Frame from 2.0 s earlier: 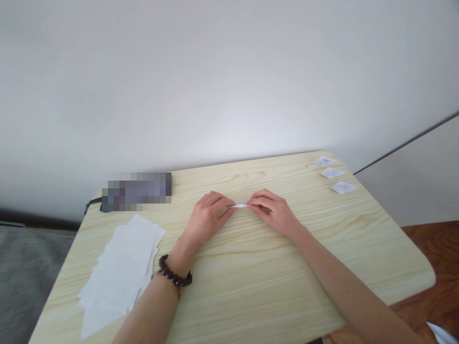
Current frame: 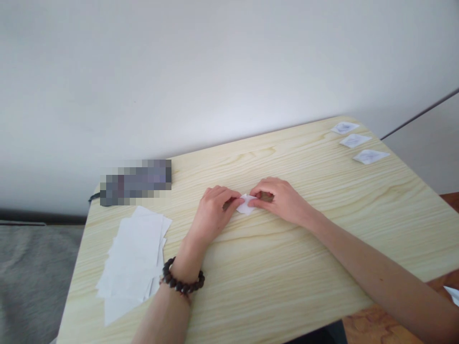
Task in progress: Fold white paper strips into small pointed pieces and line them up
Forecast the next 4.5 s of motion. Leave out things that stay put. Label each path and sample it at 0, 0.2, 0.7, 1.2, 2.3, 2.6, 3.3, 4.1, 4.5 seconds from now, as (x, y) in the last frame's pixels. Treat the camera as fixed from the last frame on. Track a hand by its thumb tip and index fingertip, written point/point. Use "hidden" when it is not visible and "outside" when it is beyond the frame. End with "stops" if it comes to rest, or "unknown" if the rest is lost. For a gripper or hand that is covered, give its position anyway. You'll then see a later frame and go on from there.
left hand: (243, 200)/(242, 201) (243, 200)/(242, 200) (240, 205)/(244, 205) (236, 208)/(243, 209) (243, 209)/(240, 200) (244, 208)/(241, 203) (243, 203)/(242, 204) (248, 204)/(246, 205) (249, 206)/(245, 210)
right hand: (248, 204)/(252, 202) (251, 203)/(251, 201) (258, 202)/(246, 207) (258, 204)/(248, 207) (250, 207)/(249, 200) (252, 206)/(250, 201) (251, 204)/(253, 203) (249, 207)/(256, 211) (257, 202)/(262, 212)

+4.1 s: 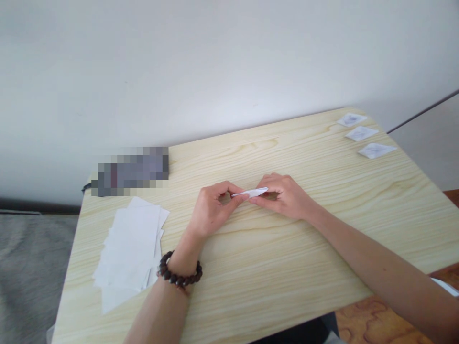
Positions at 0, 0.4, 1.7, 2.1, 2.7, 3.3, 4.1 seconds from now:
left hand: (248, 196)/(246, 198) (249, 198)/(245, 202) (250, 196)/(250, 197) (248, 197)/(248, 196) (243, 193)/(241, 186) (248, 196)/(244, 192) (247, 194)/(246, 200)
right hand: (249, 200)/(256, 204) (257, 195)/(262, 205) (251, 201)/(261, 208) (257, 198)/(264, 204) (259, 200)/(267, 206) (260, 194)/(262, 199) (260, 203)/(269, 211)

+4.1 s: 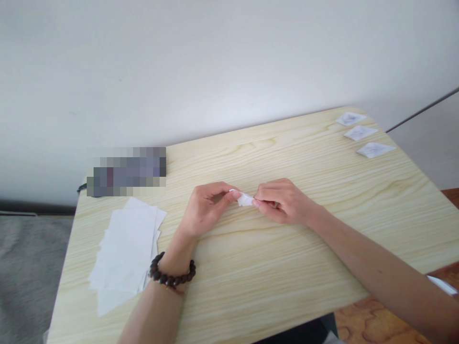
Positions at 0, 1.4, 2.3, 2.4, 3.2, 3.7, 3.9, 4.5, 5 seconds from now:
small folded white paper: (245, 200) (247, 209) (244, 192) (245, 192) (244, 192) (247, 193) (245, 193) (243, 189) (242, 190)
left hand: (244, 195)/(244, 200) (248, 202)/(248, 203) (247, 193)/(240, 190) (244, 192)/(241, 187) (240, 195)/(237, 206) (242, 193)/(235, 202) (240, 192)/(233, 205) (235, 190)/(231, 201) (237, 192)/(235, 199)
right hand: (258, 203)/(267, 212) (255, 211)/(259, 214) (253, 194)/(261, 205) (254, 193)/(259, 203) (251, 191)/(255, 195) (250, 191)/(256, 199) (250, 192)/(255, 200) (252, 188)/(256, 197) (252, 190)/(248, 188)

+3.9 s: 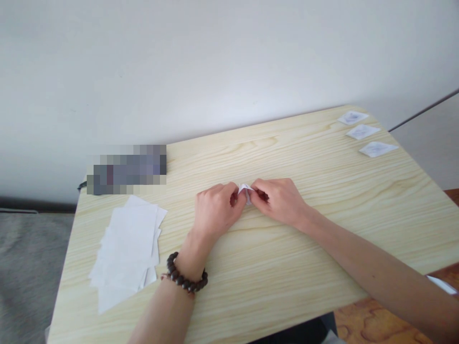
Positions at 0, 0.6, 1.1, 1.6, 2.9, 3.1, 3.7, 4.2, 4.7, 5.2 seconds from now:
left hand: (241, 191)/(234, 204) (235, 189)/(231, 200) (238, 191)/(236, 197) (247, 196)/(252, 201) (249, 192)/(247, 195) (254, 199)/(247, 196) (247, 193)/(242, 194) (246, 190)/(245, 191) (246, 192)/(245, 192) (246, 189)/(249, 188)
right hand: (251, 191)/(256, 199) (253, 187)/(257, 196) (253, 189)/(249, 187) (257, 190)/(249, 189) (255, 187)/(254, 193) (255, 188)/(253, 191) (248, 199)/(249, 198) (248, 198)/(248, 194) stops

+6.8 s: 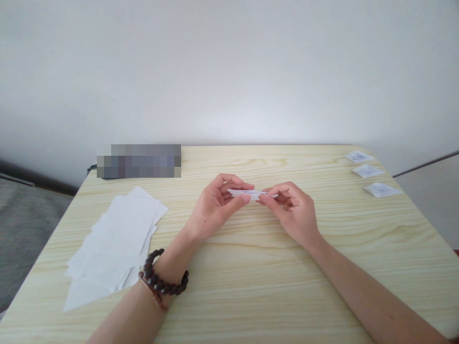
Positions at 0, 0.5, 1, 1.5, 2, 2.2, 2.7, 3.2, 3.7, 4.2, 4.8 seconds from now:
small folded white paper: (252, 195) (250, 200) (249, 205) (243, 205) (246, 204) (247, 202) (247, 203) (249, 198) (250, 198) (250, 202) (250, 202)
left hand: (251, 196)/(243, 186) (251, 197)/(247, 194) (243, 201)/(244, 201) (235, 200)/(236, 201) (238, 209)/(244, 206) (241, 206)/(243, 202) (243, 203)/(244, 204) (240, 200)/(241, 191) (239, 203)/(242, 194) (247, 210)/(247, 200) (242, 204)/(243, 206)
right hand: (261, 199)/(269, 198) (259, 201)/(264, 199) (256, 202)/(255, 203) (256, 206)/(250, 215) (256, 213)/(252, 207) (258, 204)/(253, 205) (257, 206)/(254, 208) (260, 201)/(256, 196) (260, 204)/(257, 194) (262, 203)/(254, 202) (257, 205)/(255, 206)

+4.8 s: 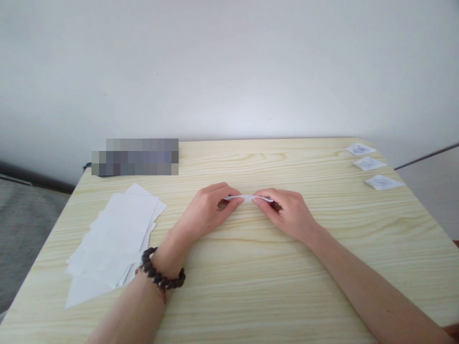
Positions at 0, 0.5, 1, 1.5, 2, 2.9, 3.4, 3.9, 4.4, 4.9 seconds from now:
left hand: (241, 199)/(242, 201) (236, 197)/(240, 199) (235, 196)/(239, 199) (235, 200)/(240, 202) (239, 206)/(243, 206) (243, 218)/(248, 207) (242, 209)/(247, 209) stops
right hand: (256, 201)/(254, 201) (261, 201)/(255, 198) (264, 202)/(253, 199) (264, 203)/(252, 200) (264, 203)/(259, 206) (261, 203)/(257, 206) (262, 202)/(256, 203) (260, 204)/(257, 203) (265, 200)/(260, 201) (260, 204)/(257, 205)

